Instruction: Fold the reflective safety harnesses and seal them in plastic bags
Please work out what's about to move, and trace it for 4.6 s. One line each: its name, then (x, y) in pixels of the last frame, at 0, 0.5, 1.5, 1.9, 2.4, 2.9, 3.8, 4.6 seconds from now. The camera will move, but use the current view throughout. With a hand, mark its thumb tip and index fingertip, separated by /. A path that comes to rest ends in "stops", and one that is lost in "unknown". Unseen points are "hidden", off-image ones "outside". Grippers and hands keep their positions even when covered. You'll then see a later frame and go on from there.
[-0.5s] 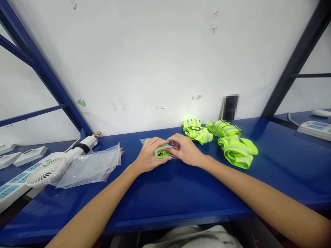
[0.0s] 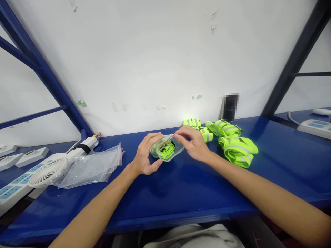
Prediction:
reflective harness in clear zip bag: (165, 148) (165, 145) (176, 167) (177, 167) (185, 172) (186, 175) stops
left hand: (163, 162)/(164, 138) (153, 145)/(158, 142) (162, 142)/(159, 139) (161, 141)/(161, 143) (170, 149)/(170, 152) (168, 147)/(167, 153) (170, 148)/(168, 153) (167, 146)/(165, 153)
right hand: (175, 136)/(174, 138) (175, 142)/(169, 128) (176, 142)/(175, 141) (178, 141)/(176, 141) (175, 147)/(173, 148) (171, 148)/(171, 151) (172, 149)/(172, 152) (173, 148)/(176, 151)

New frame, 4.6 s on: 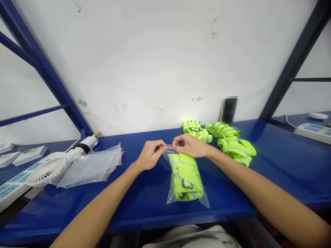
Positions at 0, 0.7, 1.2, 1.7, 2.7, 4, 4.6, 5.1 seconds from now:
reflective harness in clear zip bag: (186, 176) (156, 161) (139, 146) (138, 142) (134, 131) stops
neon yellow reflective harness: (202, 135) (202, 135) (202, 135) (202, 135) (194, 134) (165, 160) stops
left hand: (167, 146)/(165, 153) (154, 137)/(153, 142) (126, 127)/(126, 132) unknown
right hand: (173, 149)/(176, 151) (179, 140)/(183, 144) (184, 132)/(196, 138) (179, 147)/(189, 151) (192, 139)/(192, 129) (173, 157)/(175, 155) (173, 153)/(176, 158) (172, 160)/(165, 142)

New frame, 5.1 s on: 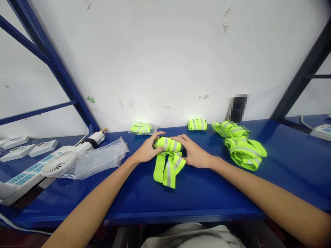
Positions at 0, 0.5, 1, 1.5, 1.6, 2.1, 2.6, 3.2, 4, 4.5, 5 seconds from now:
neon yellow reflective harness: (169, 158) (169, 164) (184, 174) (179, 175) (176, 179) (178, 180) (174, 174) (170, 154) (179, 160) (176, 160) (181, 164)
left hand: (163, 149)/(166, 135) (163, 136)/(163, 136) (167, 138)/(172, 139) (171, 151)/(169, 128) (169, 151)/(175, 137) (165, 136)/(167, 136) (160, 130)/(157, 114) (167, 84)/(162, 75) (168, 88)/(172, 92) (166, 88)/(159, 79) (170, 98)/(165, 93)
right hand: (176, 159)/(169, 140) (179, 157)/(174, 132) (186, 147)/(174, 140) (183, 136)/(183, 128) (181, 136)/(178, 135) (184, 146)/(176, 131) (180, 125)/(177, 129) (175, 86)/(171, 81) (188, 80)/(189, 68) (180, 82)/(182, 72) (191, 77)/(186, 90)

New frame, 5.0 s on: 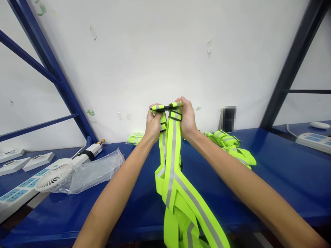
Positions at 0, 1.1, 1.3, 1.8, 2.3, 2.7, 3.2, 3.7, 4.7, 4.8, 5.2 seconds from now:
neon yellow reflective harness: (173, 174) (157, 141) (159, 143) (165, 149) (173, 147) (170, 144) (169, 137) (168, 134) (167, 133) (167, 133) (166, 125)
left hand: (164, 112)/(160, 107) (155, 110)/(153, 106) (156, 110)/(157, 108) (162, 112)/(160, 108) (162, 110)/(162, 108) (162, 118)/(154, 100) (165, 117)/(160, 106) (173, 122)/(172, 118) (158, 107)/(166, 112) (158, 110)/(164, 113) (163, 121)/(159, 99)
right hand: (181, 96)/(178, 106) (166, 111)/(162, 109) (168, 110)/(163, 110) (171, 111)/(166, 102) (176, 113)/(167, 109) (169, 110)/(168, 102) (169, 109)/(170, 101) (169, 107)/(172, 101) (174, 117)/(164, 107) (174, 120)/(163, 109) (167, 113)/(164, 112)

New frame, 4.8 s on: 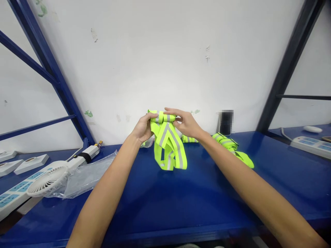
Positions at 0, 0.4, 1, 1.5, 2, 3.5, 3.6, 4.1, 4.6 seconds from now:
neon yellow reflective harness: (167, 136) (165, 128) (169, 129) (173, 121) (178, 119) (176, 122) (174, 123) (175, 123) (186, 111)
left hand: (158, 113)/(164, 116) (163, 124)/(159, 102) (165, 121)/(164, 105) (164, 114)/(163, 117) (166, 114)/(166, 118) (164, 113)/(170, 113) (168, 116)/(168, 114) (165, 117)/(159, 117) (186, 138)/(180, 131)
right hand: (174, 123)/(163, 112) (167, 116)/(164, 115) (165, 117)/(165, 113) (176, 104)/(174, 103) (179, 106)/(180, 103) (175, 107)/(178, 105) (174, 108)/(177, 106) (174, 110)/(177, 106) (189, 100)/(192, 98)

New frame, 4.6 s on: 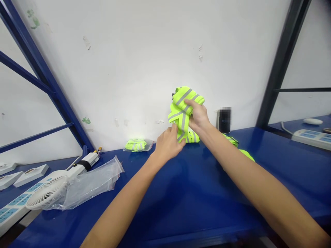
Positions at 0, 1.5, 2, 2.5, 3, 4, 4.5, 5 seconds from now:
neon yellow reflective harness: (183, 112) (174, 119) (166, 137) (168, 151) stops
left hand: (185, 139)/(179, 132) (172, 133)/(165, 138) (170, 141)/(161, 144) (160, 153)/(161, 152) (176, 161)/(171, 151) (167, 153)/(167, 154) stops
right hand: (184, 100)/(188, 99) (177, 103)/(177, 100) (169, 129)/(164, 117) (178, 156)/(165, 147) (174, 162)/(165, 158) (172, 148)/(170, 156) (172, 149)/(167, 153) (171, 149)/(165, 151)

